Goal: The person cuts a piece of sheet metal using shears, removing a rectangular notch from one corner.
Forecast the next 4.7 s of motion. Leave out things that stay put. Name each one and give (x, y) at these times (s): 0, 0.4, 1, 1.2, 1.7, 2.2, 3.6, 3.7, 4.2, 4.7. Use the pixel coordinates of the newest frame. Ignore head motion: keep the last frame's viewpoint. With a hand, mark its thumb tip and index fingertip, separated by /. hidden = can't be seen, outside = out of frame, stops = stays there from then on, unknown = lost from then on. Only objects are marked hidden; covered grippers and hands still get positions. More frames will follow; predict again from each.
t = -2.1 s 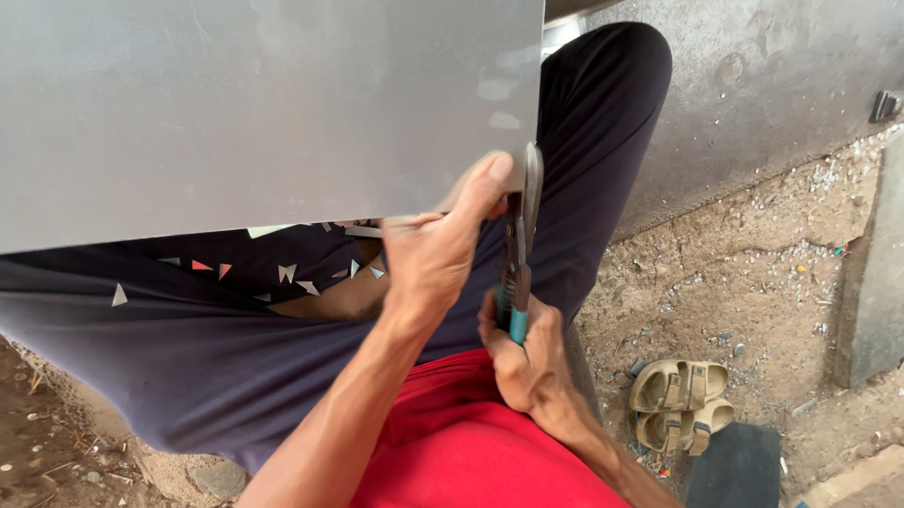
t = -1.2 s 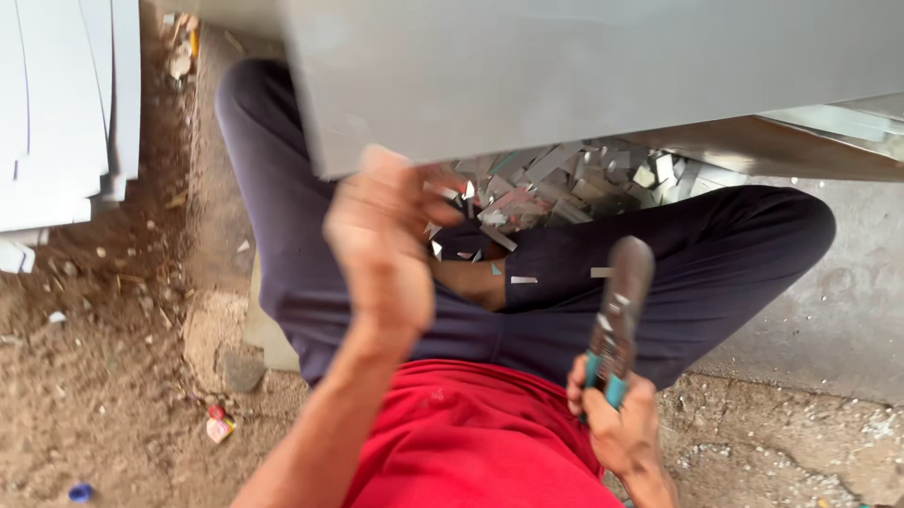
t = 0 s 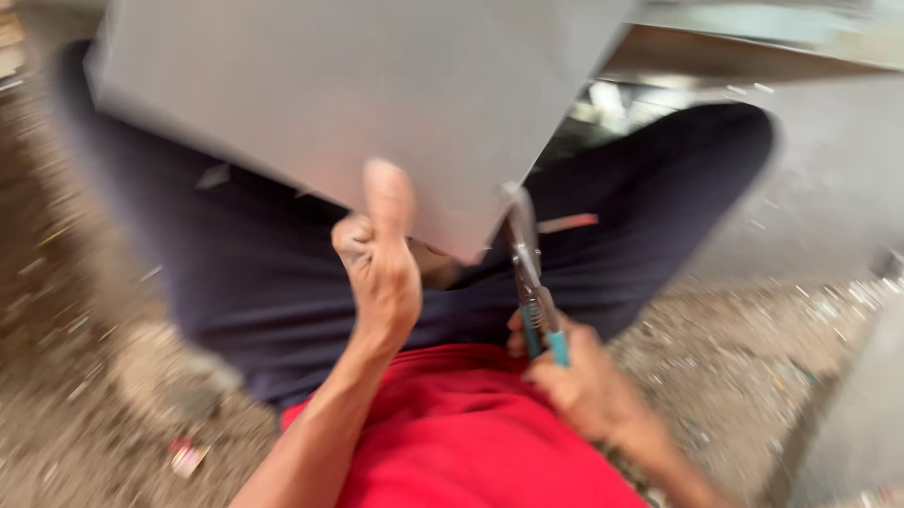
metal shears with teal handles: (531, 282) (588, 304) (593, 285) (589, 286) (573, 289) (512, 246) (532, 285) (548, 296) (597, 309) (611, 314)
gray metal sheet: (367, 92) (446, 117) (441, 138) (441, 141) (397, 69) (402, 62) (427, 92) (423, 86) (406, 63) (376, 40)
left hand: (395, 169)/(409, 222) (571, 220)/(578, 215) (561, 239)/(565, 229) (564, 241)/(568, 239) (485, 206)/(465, 193) (382, 223)/(340, 159) (452, 223)/(433, 190) (471, 224)/(439, 178) (460, 220)/(465, 190) (422, 230)/(425, 194)
right hand: (542, 377)/(515, 336) (571, 395)/(549, 323) (568, 363)/(550, 332) (550, 349)/(540, 340) (581, 356)/(569, 354) (563, 318)/(519, 281) (550, 365)/(535, 343) (554, 380)/(544, 374) (585, 390)/(568, 377) (592, 386)/(576, 375)

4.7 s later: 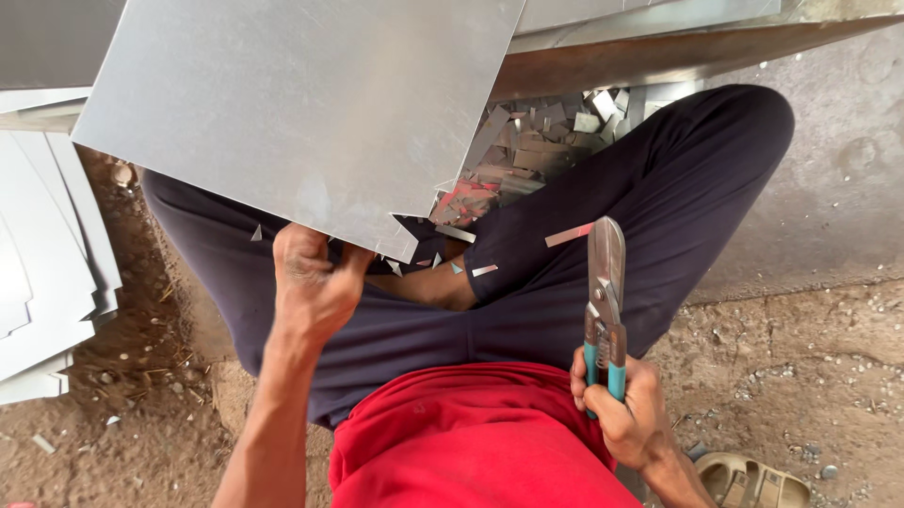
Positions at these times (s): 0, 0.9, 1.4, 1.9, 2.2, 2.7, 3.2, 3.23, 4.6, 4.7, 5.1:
metal shears with teal handles: (605, 310) (582, 296) (580, 300) (581, 295) (538, 330) (477, 314) (551, 327) (557, 324) (396, 292) (404, 292) (366, 301)
gray metal sheet: (304, 99) (397, 142) (406, 148) (439, 151) (512, 143) (551, 128) (505, 67) (491, 63) outside stops
gray metal sheet: outside outside outside outside outside outside outside outside outside outside (378, 8)
left hand: (381, 253)/(375, 220) (534, 218)/(552, 210) (542, 217)/(542, 208) (501, 219)/(493, 209) (366, 266)/(365, 249) (380, 263)/(347, 252) (432, 292)/(406, 226) (434, 279)/(419, 226) outside outside (151, 269)/(162, 245)
right hand: (594, 388)/(576, 378) (572, 384)/(554, 333) (565, 386)/(547, 356) (571, 377)/(557, 363) (559, 408)/(536, 370) (515, 405)/(489, 361) (572, 384)/(565, 367) (574, 383)/(565, 370) (437, 365)/(421, 362) (438, 363)/(423, 360) (396, 390)/(378, 361)

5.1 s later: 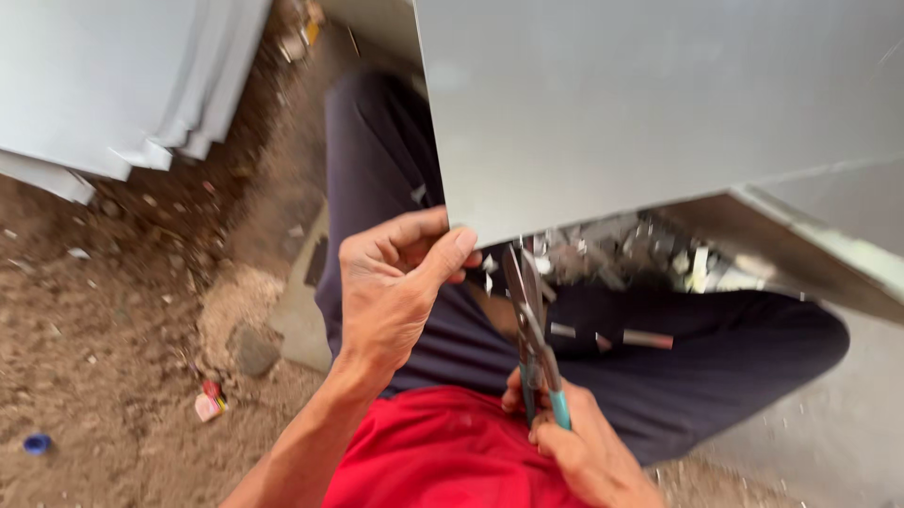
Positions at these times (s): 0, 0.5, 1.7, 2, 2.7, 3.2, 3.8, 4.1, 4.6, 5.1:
metal shears with teal handles: (534, 336) (537, 315) (671, 396) (656, 384) (679, 411) (671, 405) (661, 396) (628, 410) (599, 348) (648, 401)
gray metal sheet: (636, 99) (631, 141) (590, 214) (601, 213) (618, 167) (647, 223) (652, 233) (648, 200) (645, 186) (625, 203)
left hand: (467, 233)/(470, 211) (510, 235)/(512, 203) (688, 332)/(684, 325) (694, 328)/(690, 321) (689, 349)/(684, 309) (723, 343)/(706, 327) (730, 346)/(720, 341) (601, 272)/(591, 262) (578, 290)/(555, 218) (645, 336)/(630, 333)
right hand: (539, 432)/(512, 390) (550, 398)/(532, 372) (647, 472)/(633, 402) (627, 437)/(615, 421) (650, 470)/(640, 464) (635, 465)/(618, 431) (617, 459)/(602, 437) (651, 505)/(615, 437) (642, 435)/(598, 389) (657, 465)/(642, 447)

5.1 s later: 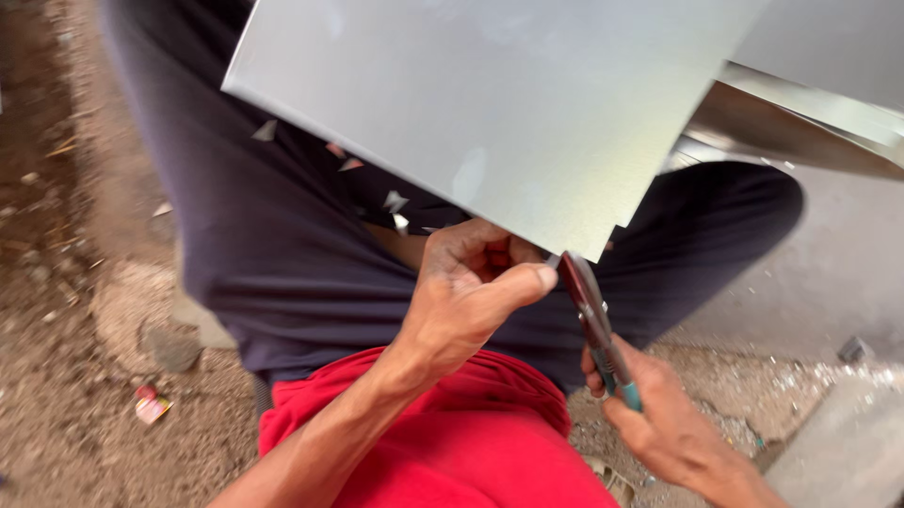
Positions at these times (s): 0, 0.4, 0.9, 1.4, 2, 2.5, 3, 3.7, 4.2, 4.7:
metal shears with teal handles: (596, 327) (597, 350) (548, 325) (543, 314) (570, 321) (543, 264) (527, 224) (611, 332) (597, 317) (585, 310)
gray metal sheet: (494, 99) (550, 87) (664, 138) (686, 147) outside outside outside (631, 44) (715, 114) (706, 142)
left hand: (550, 268)/(538, 266) (550, 250)/(526, 187) (479, 230)/(483, 217) (496, 242)/(460, 226) (651, 204)/(649, 212) (409, 163)/(405, 135) (391, 185)/(347, 165) (548, 122)/(526, 202) (570, 205)/(576, 190) (588, 219)/(588, 207)
right hand: (611, 396)/(594, 378) (606, 426)/(599, 422) (573, 422)/(539, 366) (568, 386)/(563, 387) (574, 391)/(571, 384) (582, 351)/(539, 308) (585, 274)/(550, 256) (604, 390)/(592, 387) (577, 403)/(556, 361) (572, 393)/(560, 362)

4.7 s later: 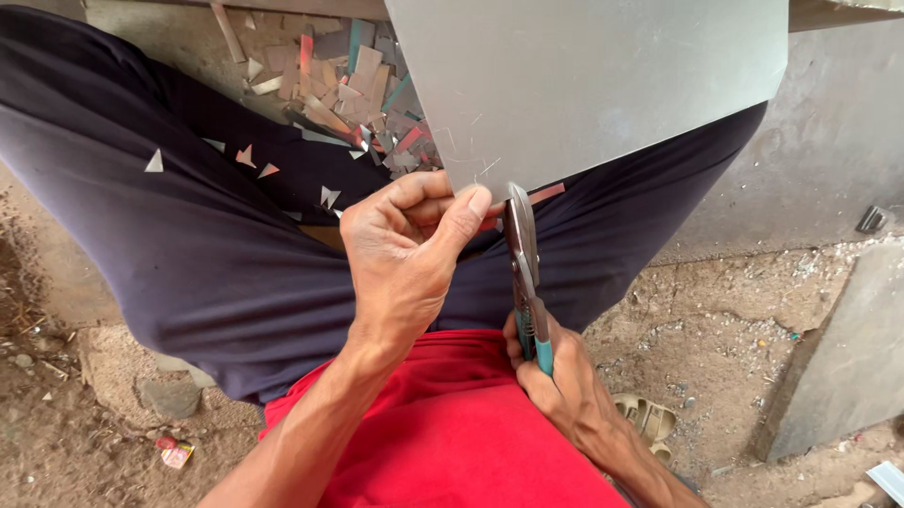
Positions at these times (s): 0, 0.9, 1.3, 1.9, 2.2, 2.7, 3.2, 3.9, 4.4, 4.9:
metal shears with teal handles: (527, 279) (571, 256) (563, 246) (523, 289) (493, 265) (498, 268) (491, 257) (575, 267) (570, 234) (595, 293)
gray metal sheet: (579, 78) (410, 67) (413, 79) (327, 24) (335, 22) (349, 21) (383, 19) outside (429, 39) (394, 36)
left hand: (479, 195)/(481, 180) (560, 142)/(562, 129) (559, 144)/(558, 124) (321, 201)/(309, 171) (349, 219)/(341, 217) (362, 236)/(322, 231) (368, 256)/(330, 224) (539, 141)/(518, 126) (599, 151)/(581, 142) (562, 182)/(545, 166)
right hand: (532, 369)/(514, 340) (546, 348)/(526, 308) (541, 332)/(527, 320) (549, 381)/(507, 321) (541, 366)/(488, 294) (531, 340)/(522, 331) (532, 328)/(526, 321) (545, 352)/(521, 294) (536, 324)/(522, 304) (565, 385)/(542, 321)

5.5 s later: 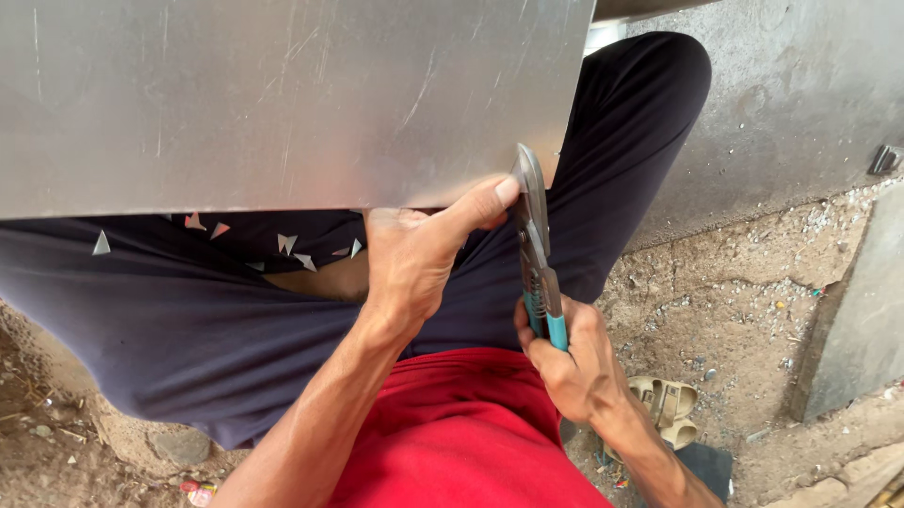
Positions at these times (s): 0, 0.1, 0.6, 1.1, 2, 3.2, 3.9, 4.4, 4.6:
metal shears with teal handles: (537, 251) (533, 249) (573, 279) (558, 265) (539, 247) (369, 322) (205, 240) (404, 275) (531, 295)
gray metal sheet: (290, 106) (294, 104) (293, 85) (262, 94) outside outside stops
left hand: (506, 191)/(499, 178) (509, 188)/(499, 168) (378, 223)/(375, 206) (374, 286)/(346, 218) outside outside outside outside outside
right hand: (536, 341)/(523, 324) (531, 340)/(523, 337) (592, 365)/(560, 318) (620, 356)/(574, 310) (590, 313)/(587, 302) (447, 393)/(405, 361) (282, 270)/(255, 260) (473, 313)/(469, 304) (553, 360)/(549, 356)

